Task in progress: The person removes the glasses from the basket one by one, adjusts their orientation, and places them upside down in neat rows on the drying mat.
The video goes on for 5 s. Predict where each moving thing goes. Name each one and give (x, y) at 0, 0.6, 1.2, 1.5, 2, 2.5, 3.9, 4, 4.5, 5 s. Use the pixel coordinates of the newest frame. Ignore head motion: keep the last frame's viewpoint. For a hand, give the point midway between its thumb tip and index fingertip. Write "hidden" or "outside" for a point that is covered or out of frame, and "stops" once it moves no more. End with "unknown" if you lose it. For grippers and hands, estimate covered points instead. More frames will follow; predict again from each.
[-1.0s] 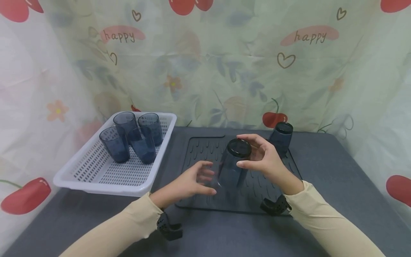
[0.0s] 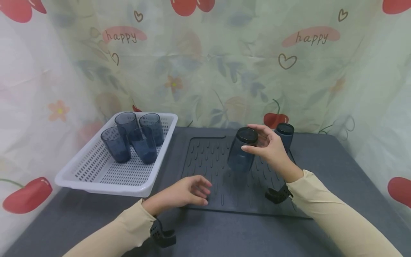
dark blue translucent glass: (243, 150) (244, 135) (244, 133) (244, 137) (243, 140) stops
left hand: (210, 192) (210, 191) (209, 191) (209, 191) (210, 191) (211, 191) (172, 119) (164, 113) (129, 107) (112, 115)
right hand: (244, 135) (245, 121) (244, 120) (243, 125) (242, 128) stops

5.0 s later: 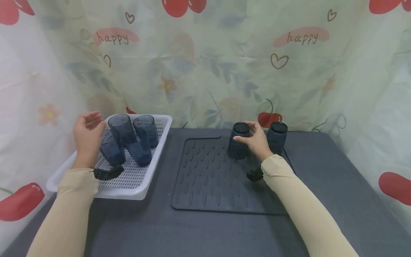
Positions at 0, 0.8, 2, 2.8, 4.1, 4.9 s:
left hand: (105, 117) (105, 125) (112, 131) (112, 135) unknown

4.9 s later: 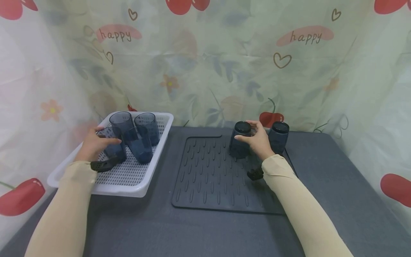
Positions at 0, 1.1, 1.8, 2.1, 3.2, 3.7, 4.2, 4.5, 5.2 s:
dark blue translucent glass: (113, 145) (111, 149) (110, 155) (110, 154) (116, 131) (153, 132) (186, 137) (199, 141) (212, 148)
left hand: (113, 135) (114, 138) (112, 142) (115, 140) (111, 124) (139, 128) (168, 134) (180, 138) (193, 143)
right hand: (240, 128) (241, 129) (241, 129) (243, 127) (251, 121) (246, 126) (240, 134) (234, 139) (226, 149)

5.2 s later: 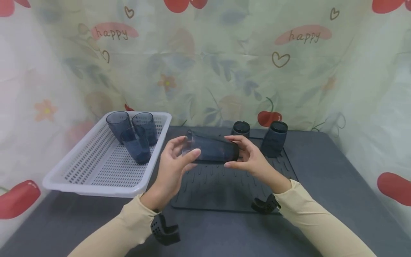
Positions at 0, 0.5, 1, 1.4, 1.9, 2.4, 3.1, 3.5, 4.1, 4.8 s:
dark blue translucent glass: (211, 148) (214, 152) (218, 151) (221, 156) (223, 165) (225, 165) (227, 163) (226, 161) (216, 146) (209, 133)
left hand: (191, 143) (195, 146) (199, 145) (207, 159) (219, 174) (211, 170) (199, 181) (200, 197) (202, 201) (202, 201)
right hand: (225, 149) (226, 155) (233, 149) (237, 143) (229, 146) (228, 149) (229, 147) (227, 145) (215, 131) (207, 121)

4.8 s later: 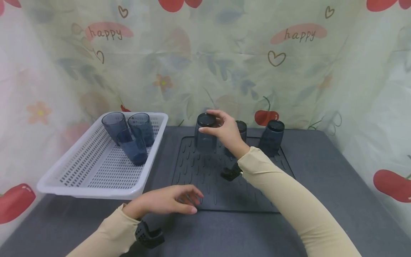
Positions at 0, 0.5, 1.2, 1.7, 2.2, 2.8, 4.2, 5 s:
left hand: (200, 201) (199, 203) (198, 202) (198, 201) (200, 199) (192, 174) (131, 114) (134, 124)

